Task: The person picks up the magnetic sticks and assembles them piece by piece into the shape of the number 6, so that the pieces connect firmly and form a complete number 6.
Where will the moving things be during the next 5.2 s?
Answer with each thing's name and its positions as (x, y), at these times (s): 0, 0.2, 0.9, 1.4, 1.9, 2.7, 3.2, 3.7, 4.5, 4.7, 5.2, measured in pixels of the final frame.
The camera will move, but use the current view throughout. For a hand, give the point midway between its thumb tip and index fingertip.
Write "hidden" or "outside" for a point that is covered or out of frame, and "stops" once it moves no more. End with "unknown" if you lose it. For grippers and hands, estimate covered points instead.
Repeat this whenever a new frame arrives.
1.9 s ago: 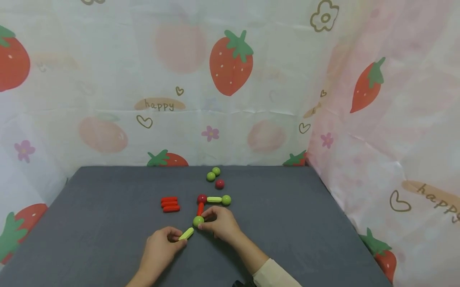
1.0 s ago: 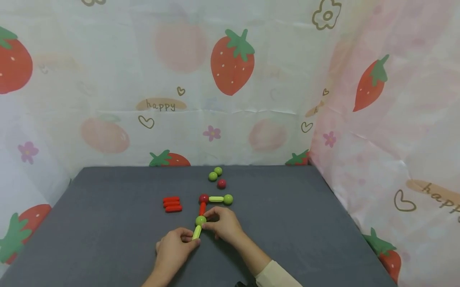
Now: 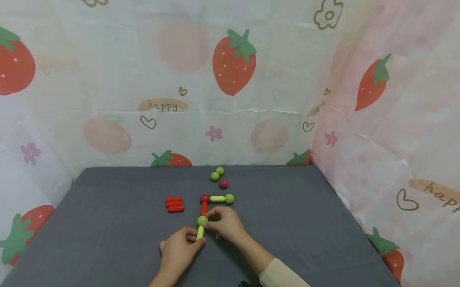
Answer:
light green magnetic stick: (201, 233) (200, 232) (200, 232) (200, 233) (201, 232) (200, 232) (202, 228) (203, 225) (203, 223) stops
red magnetic ball: (224, 184) (224, 184) (224, 184) (224, 185) (224, 184) (224, 182) (223, 190) (217, 210) (214, 226) (211, 230) (206, 237)
left hand: (201, 231) (200, 231) (200, 232) (200, 231) (200, 229) (201, 226) (202, 221) (204, 218) (204, 216) stops
right hand: (204, 215) (204, 215) (214, 184) (222, 177) (221, 179) (221, 178) (220, 187) (216, 205) (212, 219) (210, 223) (206, 229)

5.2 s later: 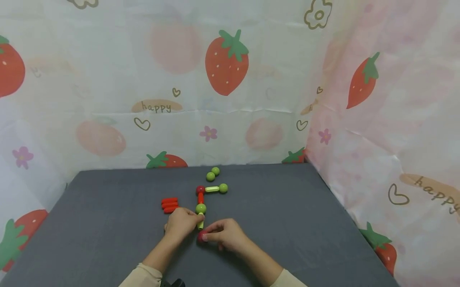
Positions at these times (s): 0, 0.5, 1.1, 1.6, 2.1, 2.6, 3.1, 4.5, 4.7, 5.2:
red magnetic stick: (171, 210) (171, 210) (171, 210) (171, 210) (171, 210) (172, 210) (173, 209) (180, 244) (184, 249) (198, 253)
left hand: (200, 214) (201, 214) (200, 214) (188, 206) (172, 206) (171, 207) (171, 207) (178, 239) (182, 244) (195, 247)

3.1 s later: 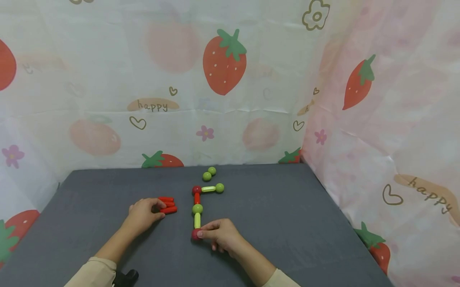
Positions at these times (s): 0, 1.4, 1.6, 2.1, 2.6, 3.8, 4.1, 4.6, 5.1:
red magnetic stick: (169, 210) (177, 244) (181, 250) (194, 254) (199, 255) stops
left hand: (167, 207) (174, 240) (179, 244) (191, 248) (195, 248) (193, 233) stops
right hand: (197, 227) (197, 227) (197, 227) (197, 227) (197, 227) (196, 229) (195, 230) (195, 232) (200, 237)

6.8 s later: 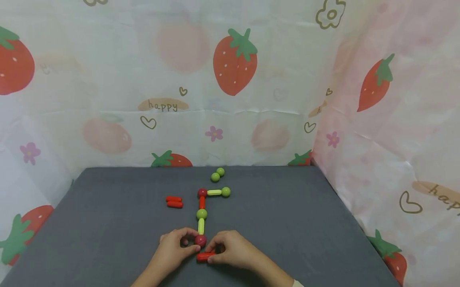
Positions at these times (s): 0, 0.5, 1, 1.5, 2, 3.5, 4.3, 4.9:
red magnetic stick: (206, 256) (215, 225) (216, 211) (215, 214) stops
right hand: (206, 248) (213, 221) (214, 207) (213, 209) (213, 210) (187, 180) (175, 194) (176, 195)

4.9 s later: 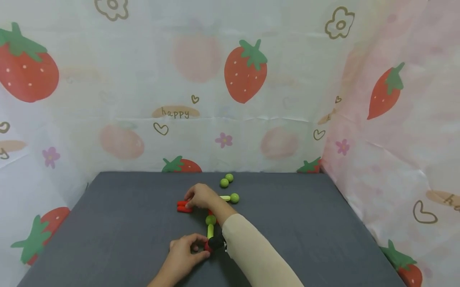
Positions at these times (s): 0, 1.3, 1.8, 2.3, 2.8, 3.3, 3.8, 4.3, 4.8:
red magnetic stick: (185, 203) (199, 198) (207, 207) (219, 223) (226, 237) (227, 246) (224, 248) stops
left hand: (209, 240) (210, 240) (210, 239) (209, 240) (210, 240) (210, 240) (209, 240) (209, 238) (217, 215)
right hand: (186, 200) (200, 194) (209, 203) (219, 218) (226, 231) (226, 238) stops

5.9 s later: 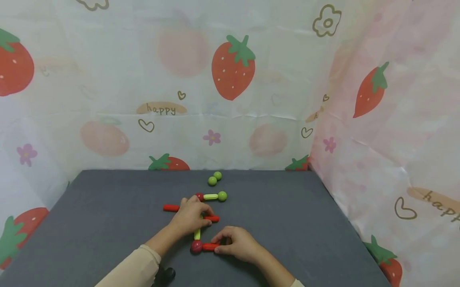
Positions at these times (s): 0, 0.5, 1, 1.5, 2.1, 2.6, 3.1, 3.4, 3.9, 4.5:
green magnetic ball: (212, 181) (212, 181) (212, 181) (212, 181) (211, 181) (212, 184) (214, 186) (215, 182) (219, 190) (221, 206)
right hand: (212, 239) (213, 239) (219, 193) (213, 166) (210, 175) (211, 180) (211, 181) (213, 178) (217, 185) (218, 200)

